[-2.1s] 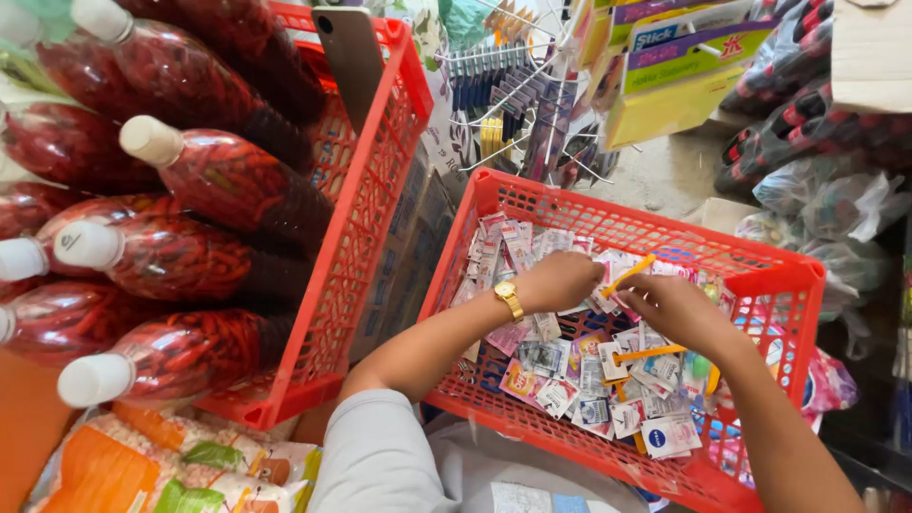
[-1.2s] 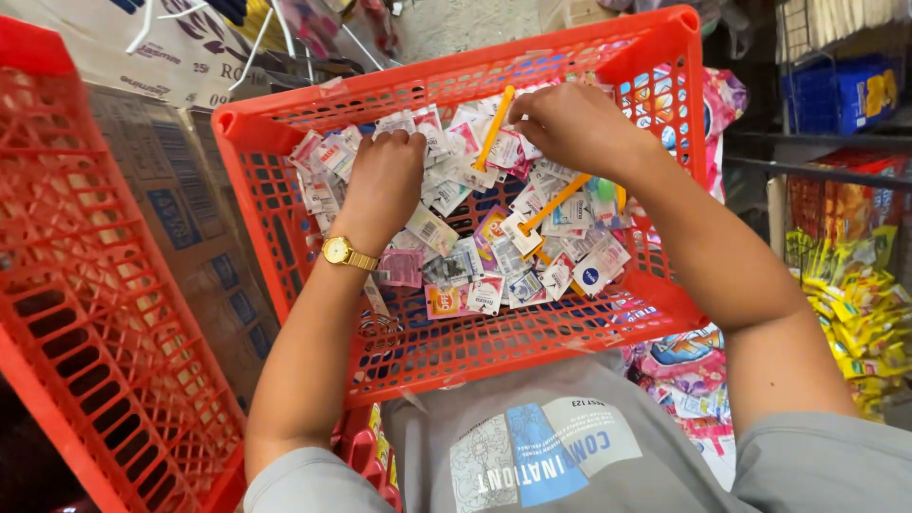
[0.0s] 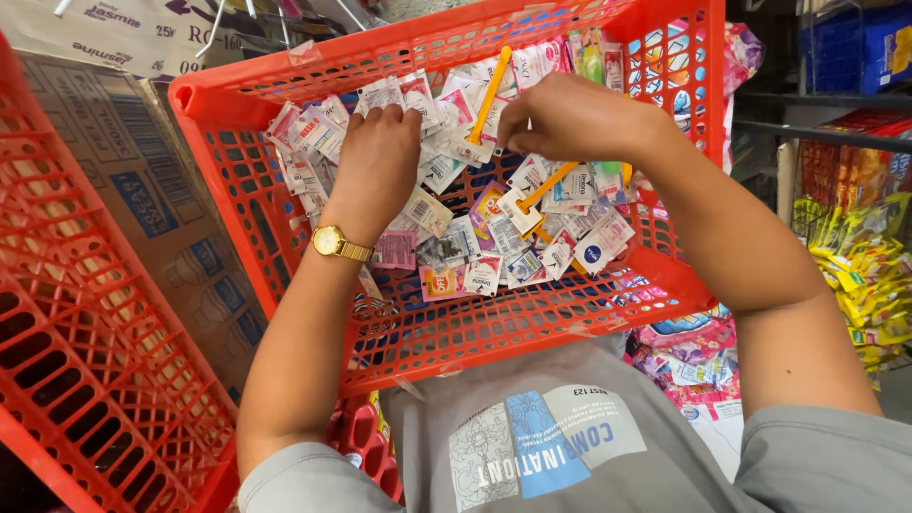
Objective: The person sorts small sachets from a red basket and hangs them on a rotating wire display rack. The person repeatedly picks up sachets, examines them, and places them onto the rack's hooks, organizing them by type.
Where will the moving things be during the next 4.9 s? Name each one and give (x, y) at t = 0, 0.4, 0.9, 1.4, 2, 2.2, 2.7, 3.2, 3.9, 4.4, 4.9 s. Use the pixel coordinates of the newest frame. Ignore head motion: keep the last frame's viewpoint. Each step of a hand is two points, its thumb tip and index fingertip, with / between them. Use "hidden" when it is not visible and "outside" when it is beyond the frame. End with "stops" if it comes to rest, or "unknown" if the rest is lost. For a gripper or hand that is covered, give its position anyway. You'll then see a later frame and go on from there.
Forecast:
purple OFF! sachet: (487, 208) (485, 210) (473, 168) (466, 124) (468, 120) (469, 120) (469, 71) (467, 74) (467, 76) (476, 9) outside
orange disposable razor: (489, 95) (518, 113) hidden hidden hidden hidden hidden hidden hidden (502, 121) (502, 121)
left hand: (404, 144)/(408, 134) (431, 130)/(427, 132) (474, 167)/(469, 156) (468, 120)/(453, 126) (464, 120)/(457, 122) (465, 121)/(451, 126) (465, 125)/(456, 122) (469, 129)/(455, 130) (460, 105)/(455, 111) unknown
right hand: (521, 141)/(509, 136) (503, 189)/(502, 177) (477, 139)/(484, 131) (478, 146)/(472, 130) (475, 135)/(467, 124) (474, 135)/(466, 121) (475, 126)/(468, 110) (476, 119)/(468, 109) (479, 92)/(472, 85) (492, 42)/(485, 7) (484, 37)/(476, 12)

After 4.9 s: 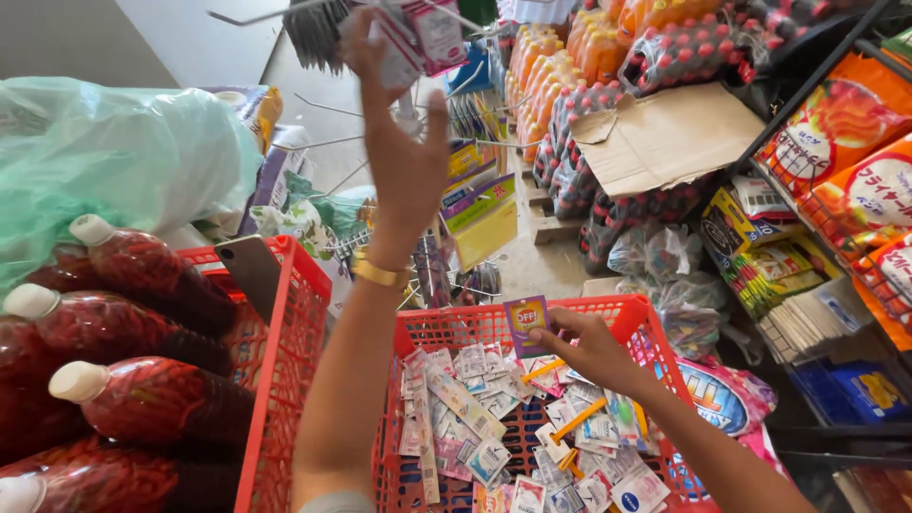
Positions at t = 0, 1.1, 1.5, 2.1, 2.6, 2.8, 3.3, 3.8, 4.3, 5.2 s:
purple OFF! sachet: (530, 325) (501, 239) (474, 223) (432, 138) (433, 111) (436, 101) (429, 94) (435, 118) hidden hidden
rotating white wire display rack: (413, 121) (401, 123) (392, 129) (392, 155) (381, 120) (381, 120) (381, 120) (381, 120) (381, 120) hidden
left hand: (440, 92)/(370, 36) (463, 105)/(446, 34) (169, 82)/(161, 46) (363, 93)/(381, 56) (411, 98)/(400, 53) (416, 99)/(387, 62) (422, 114)/(397, 84) (446, 194)/(421, 179) (511, 348)/(506, 338) (485, 388)/(480, 389)
right hand: (534, 337)/(531, 329) (506, 255)/(501, 242) (483, 236)/(472, 224) (446, 144)/(441, 151) (450, 116)/(441, 131) (448, 108)/(443, 125) (442, 100)/(453, 127) (503, 189)/(497, 199) (524, 376)/(530, 370) (493, 497)/(479, 483)

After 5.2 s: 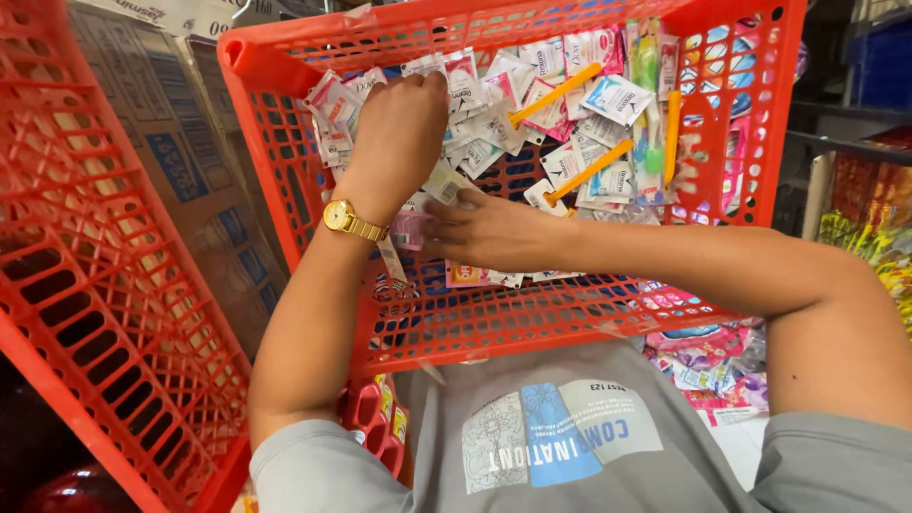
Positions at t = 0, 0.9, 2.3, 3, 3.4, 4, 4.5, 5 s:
white Nivea sachet: hidden (443, 202) (443, 202) (443, 202) (450, 200) (494, 135) (499, 127) (510, 147)
pink and orange OFF! sachet: (410, 228) (443, 162) (438, 102) (403, 85) stops
long beige sachet strip: (445, 184) (445, 184) (445, 184) (459, 127) (420, 129) hidden hidden hidden
left hand: (441, 101)/(434, 102) (467, 97)/(468, 104) (416, 96)/(431, 68) (429, 119)/(428, 115) (419, 187)/(408, 170) (457, 123)/(452, 127) (446, 108)/(452, 110) (488, 123)/(490, 98)
right hand: (458, 252)/(439, 237) (457, 179)/(462, 164) (530, 104)/(520, 88) (507, 182)/(475, 140) (509, 180)/(478, 140) (506, 125)/(510, 116) (513, 108)/(517, 102) (508, 123)/(507, 117)

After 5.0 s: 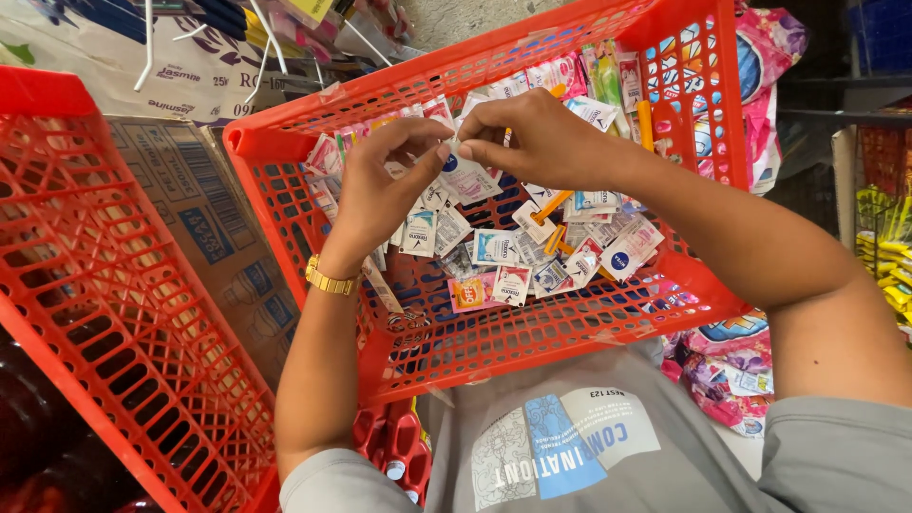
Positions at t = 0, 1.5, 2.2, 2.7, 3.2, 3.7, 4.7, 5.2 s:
white Nivea sachet: (465, 174) (459, 159) outside outside hidden hidden hidden hidden
left hand: (446, 154)/(444, 131) (438, 126)/(435, 125) unknown
right hand: (464, 151)/(464, 145) (461, 140)/(459, 130) outside outside outside unknown

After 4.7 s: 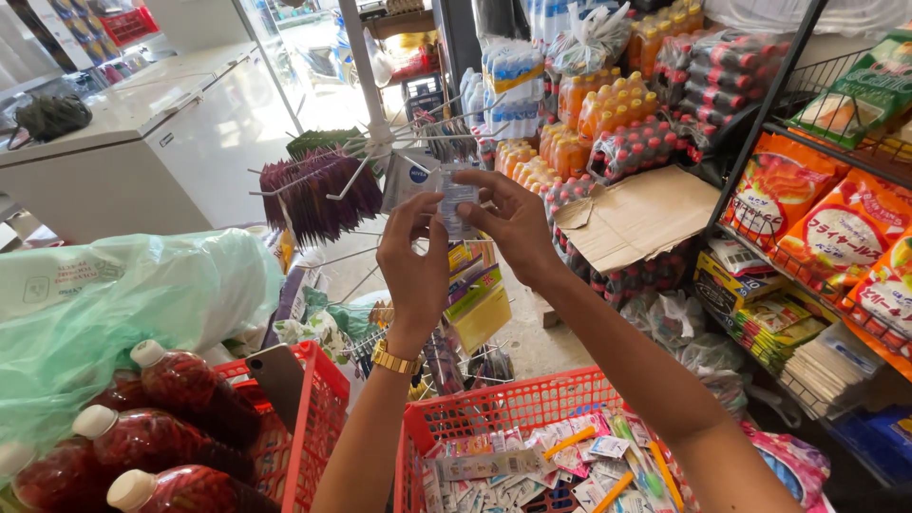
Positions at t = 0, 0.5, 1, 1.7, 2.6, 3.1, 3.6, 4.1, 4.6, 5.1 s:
white Nivea sachet: (457, 200) (444, 203) (423, 213) hidden hidden hidden hidden hidden (438, 250) (438, 250)
white and blue Dove sachet: outside outside outside outside hidden hidden (536, 461) (541, 462) (558, 442) (565, 431)
rotating white wire display rack: (400, 228) (400, 228) (400, 228) (400, 228) (400, 228) (400, 228) (400, 228) (400, 228) (400, 228) (427, 246)
left hand: (438, 218)/(437, 194) (428, 221)/(427, 193) (421, 244)/(406, 200) (529, 444)/(534, 432) outside outside (531, 461)/(530, 454) (536, 454)/(535, 451) (508, 354)/(510, 344) unknown
right hand: (461, 213)/(459, 180) (448, 212)/(443, 177) (442, 230)/(441, 185) (559, 437)/(550, 431) (633, 470)/(628, 458) unknown

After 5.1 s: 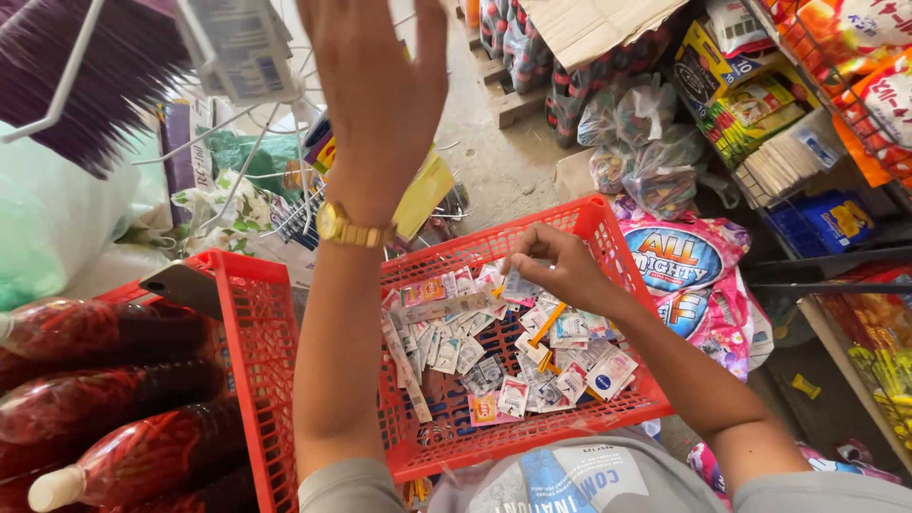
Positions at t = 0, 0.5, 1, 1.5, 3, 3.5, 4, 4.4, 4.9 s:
white and blue Dove sachet: (522, 285) (509, 256) (493, 219) (460, 191) (274, 47) (262, 34) (257, 9) outside hidden
rotating white wire display rack: (334, 182) (282, 71) (249, 61) stops
right hand: (516, 262)/(521, 261) (509, 251)/(517, 252) (484, 197)/(478, 200) (474, 153)/(463, 128) (315, 36)/outside (297, 39)/outside (297, 52)/outside (410, 170)/(388, 140) (513, 279)/(503, 271)

